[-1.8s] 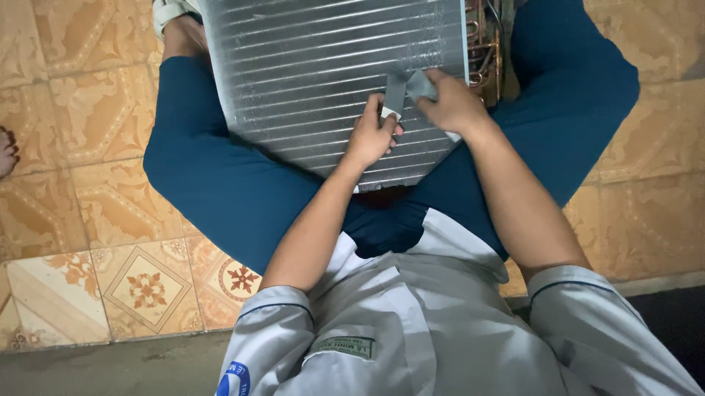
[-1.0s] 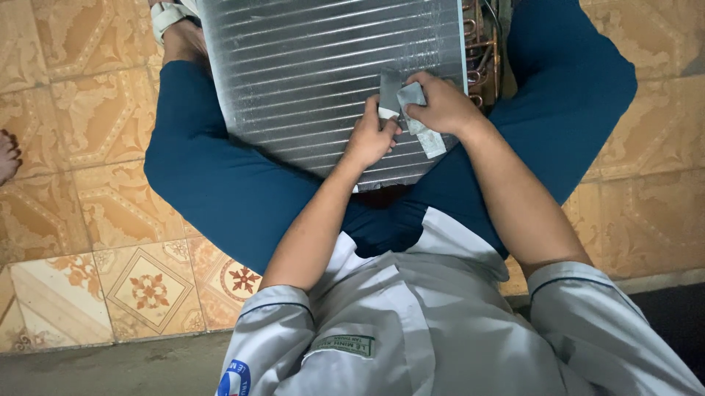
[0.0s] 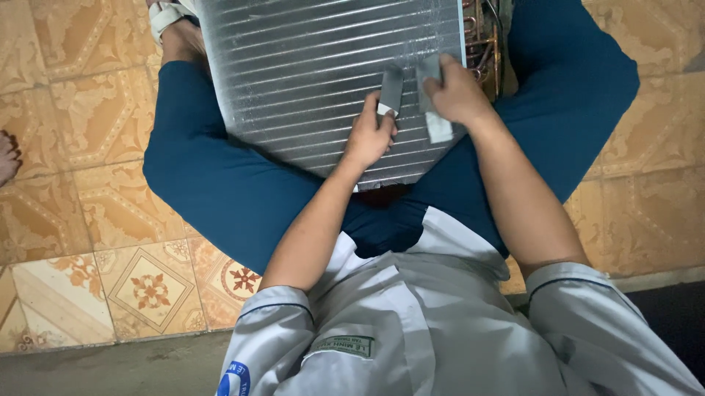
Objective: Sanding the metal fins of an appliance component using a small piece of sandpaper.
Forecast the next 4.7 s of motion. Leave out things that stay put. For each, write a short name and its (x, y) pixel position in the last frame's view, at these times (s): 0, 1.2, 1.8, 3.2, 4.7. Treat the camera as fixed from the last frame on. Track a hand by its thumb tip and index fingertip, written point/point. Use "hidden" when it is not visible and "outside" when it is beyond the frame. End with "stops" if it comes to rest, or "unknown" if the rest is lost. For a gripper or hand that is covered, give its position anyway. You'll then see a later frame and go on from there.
grey strip with white band: (389, 98) (377, 78) (385, 88) (356, 75) (374, 89)
long mottled grey strip: (434, 98) (435, 53) (455, 39) (462, 30) (428, 61)
left hand: (388, 115)/(387, 94) (377, 109)/(374, 79) (388, 119)/(391, 108) (339, 69)/(344, 63) (384, 84)/(382, 66)
right hand: (430, 82)/(430, 72) (441, 69)/(436, 49) (453, 42)/(458, 40) (436, 37)/(437, 18) (408, 68)/(404, 38)

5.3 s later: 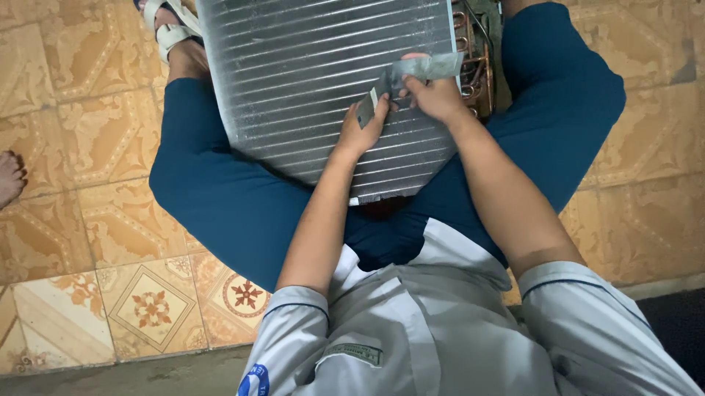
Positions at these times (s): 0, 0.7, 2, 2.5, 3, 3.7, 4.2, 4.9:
long mottled grey strip: (427, 68) (444, 59) (436, 62) (432, 66) stops
right hand: (407, 80)/(403, 59) (423, 64)/(417, 51) (419, 63)/(411, 56) (417, 66)/(410, 58) (413, 77)/(410, 61) stops

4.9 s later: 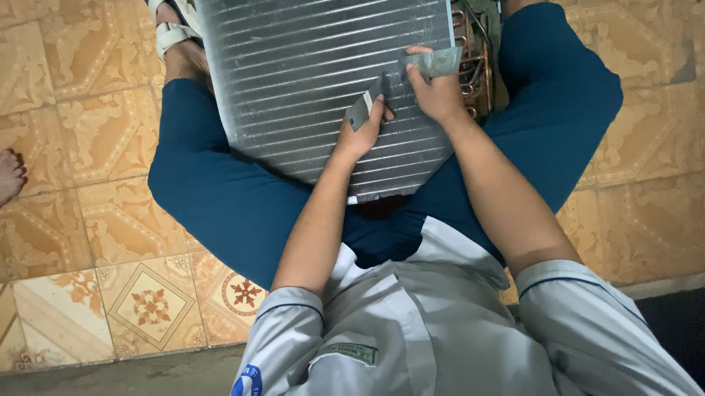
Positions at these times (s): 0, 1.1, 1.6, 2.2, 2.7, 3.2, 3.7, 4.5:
left hand: (380, 100)/(388, 120) (381, 99)/(389, 119) (379, 95)/(386, 120) (369, 95)/(379, 108) (371, 94)/(380, 105) (372, 97)/(380, 104) (373, 96)/(382, 107) (372, 92)/(387, 109)
right hand: (413, 70)/(408, 54) (413, 70)/(410, 52) (412, 78)/(410, 47) (413, 75)/(410, 50) (415, 73)/(412, 48) (412, 76)/(409, 50) (416, 64)/(411, 51) (421, 54)/(412, 48)

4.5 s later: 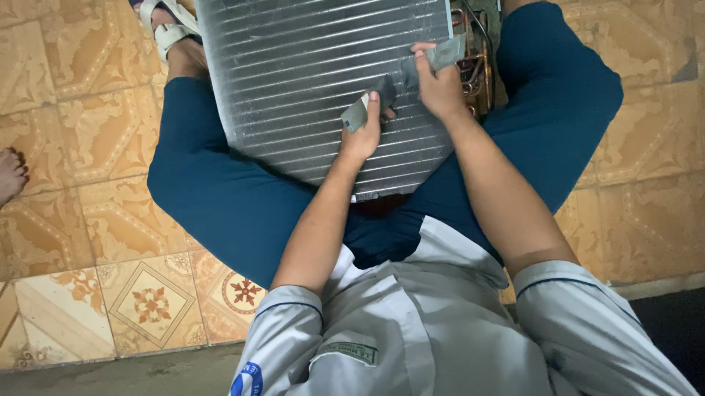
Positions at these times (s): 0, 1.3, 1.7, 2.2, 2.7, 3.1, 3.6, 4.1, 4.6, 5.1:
grey strip with white band: (368, 105) (374, 107) (389, 110) (392, 108) (395, 101) (401, 110) (401, 103) (406, 103) stops
long mottled grey strip: (434, 58) (448, 55) (475, 58) (467, 59) (467, 50) (458, 54) (451, 57) stops
left hand: (373, 95)/(388, 111) (376, 97)/(393, 122) (399, 110)/(408, 120) (403, 110)/(404, 114) (406, 101)/(404, 92) (418, 106)/(417, 84) (413, 100)/(410, 79) (414, 97)/(404, 68) stops
right hand: (422, 57)/(413, 51) (433, 53)/(426, 49) (454, 72)/(454, 51) (443, 78)/(446, 55) (445, 65)/(450, 44) (442, 67)/(437, 46) (439, 73)/(434, 52) (435, 68)/(432, 50) (438, 72)/(439, 64) (435, 79)/(432, 57)

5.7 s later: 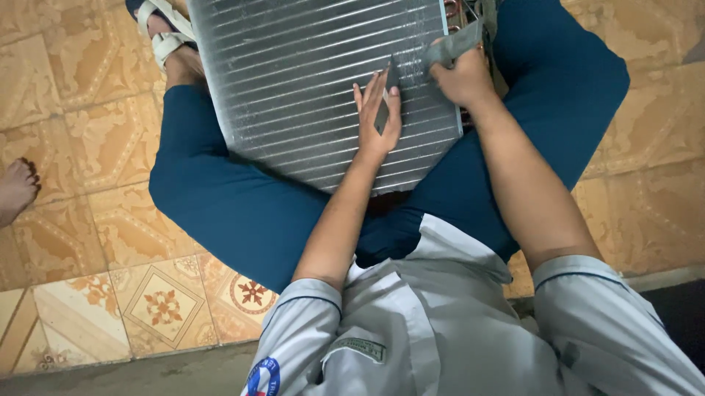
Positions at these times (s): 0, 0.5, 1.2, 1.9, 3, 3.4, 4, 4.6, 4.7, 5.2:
long mottled grey strip: (453, 46) (451, 46) (451, 42) (440, 49) stops
right hand: (437, 68)/(435, 46) (435, 68)/(438, 35) (437, 59)/(432, 38) (428, 54)/(421, 33) (425, 61)/(419, 31) (425, 60)/(420, 31) (426, 61)/(421, 31) (427, 64)/(422, 34) stops

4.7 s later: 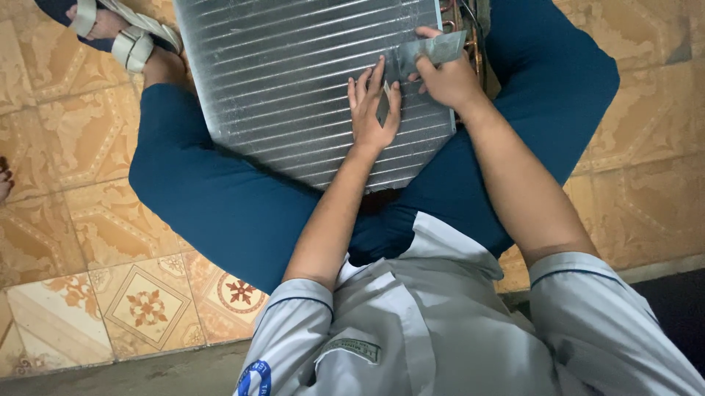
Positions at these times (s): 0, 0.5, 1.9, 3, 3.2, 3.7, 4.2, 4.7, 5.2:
left hand: (397, 91)/(385, 66) (398, 91)/(394, 74) (398, 91)/(396, 85) (398, 91)/(394, 76) (397, 91)/(395, 81) stops

